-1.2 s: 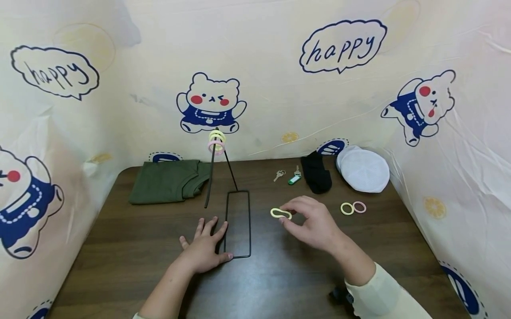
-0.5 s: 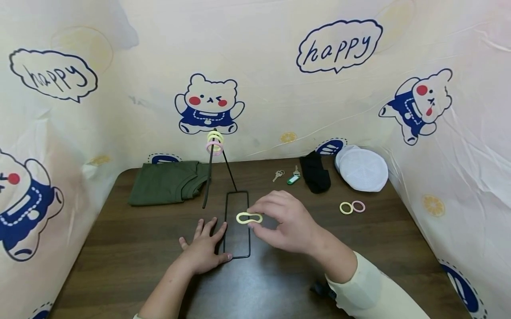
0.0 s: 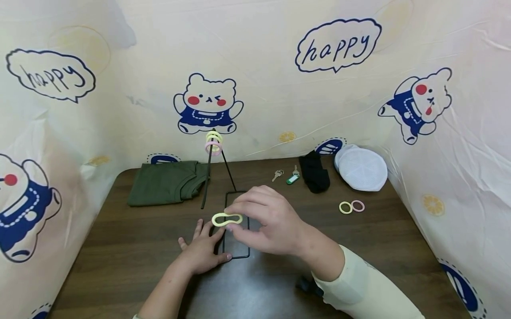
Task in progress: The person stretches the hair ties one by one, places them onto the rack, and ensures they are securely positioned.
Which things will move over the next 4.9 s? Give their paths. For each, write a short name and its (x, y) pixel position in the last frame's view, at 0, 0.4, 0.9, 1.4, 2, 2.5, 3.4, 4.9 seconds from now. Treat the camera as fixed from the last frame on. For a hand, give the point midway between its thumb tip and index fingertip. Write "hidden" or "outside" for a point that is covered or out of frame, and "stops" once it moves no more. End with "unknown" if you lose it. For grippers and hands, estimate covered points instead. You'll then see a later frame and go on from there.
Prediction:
yellow hair tie: (227, 219) (217, 208) (210, 201) (212, 181) (214, 158) (217, 149) stops
right hand: (217, 221) (207, 210) (200, 203) (203, 183) (205, 159) (207, 150) (225, 163) (284, 191)

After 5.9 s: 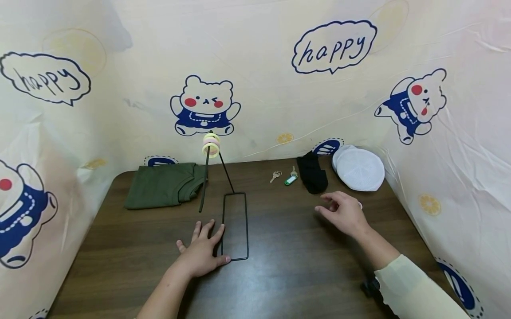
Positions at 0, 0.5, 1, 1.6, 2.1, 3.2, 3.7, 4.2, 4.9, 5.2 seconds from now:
yellow hair tie: (344, 209) (344, 209) (343, 207) (343, 207) (340, 209) (314, 203) (296, 201) (277, 200) (254, 203) (244, 205)
right hand: (311, 203) (325, 206) (333, 205) (335, 207) (333, 209) (306, 205) (288, 203) (269, 202) (246, 205) (235, 207)

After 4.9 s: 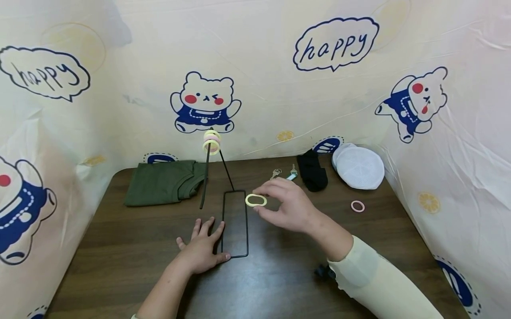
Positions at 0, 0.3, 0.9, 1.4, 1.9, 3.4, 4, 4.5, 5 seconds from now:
yellow hair tie: (255, 200) (245, 202) (223, 212) (213, 212) (206, 202) (215, 152) (210, 150) stops
right hand: (246, 203) (235, 204) (212, 214) (202, 213) (196, 203) (205, 153) (208, 153) (221, 165) (239, 178)

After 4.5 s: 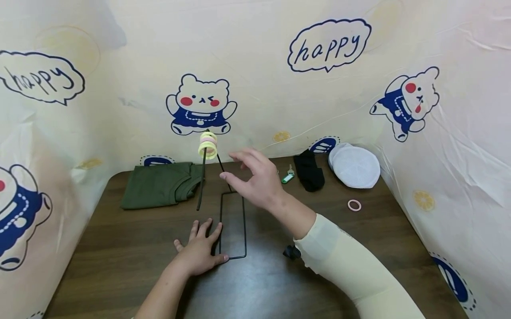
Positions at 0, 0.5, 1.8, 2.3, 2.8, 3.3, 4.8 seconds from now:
right hand: (217, 166) (235, 179) (288, 199) (306, 202) (324, 201) (335, 201) (344, 204)

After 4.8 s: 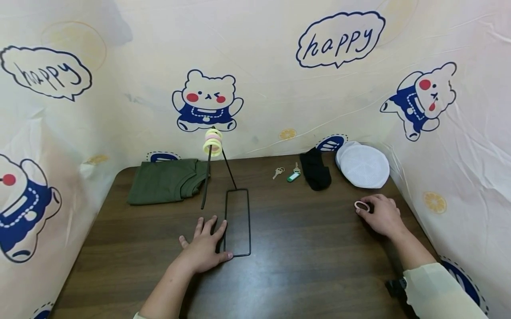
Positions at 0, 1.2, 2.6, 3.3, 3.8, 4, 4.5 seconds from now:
pink hair tie: (362, 206) (335, 201) (280, 201) (248, 207) (224, 217) (216, 218) (207, 209)
right hand: (352, 204) (325, 201) (267, 204) (235, 208) (213, 217) (205, 217) (195, 209)

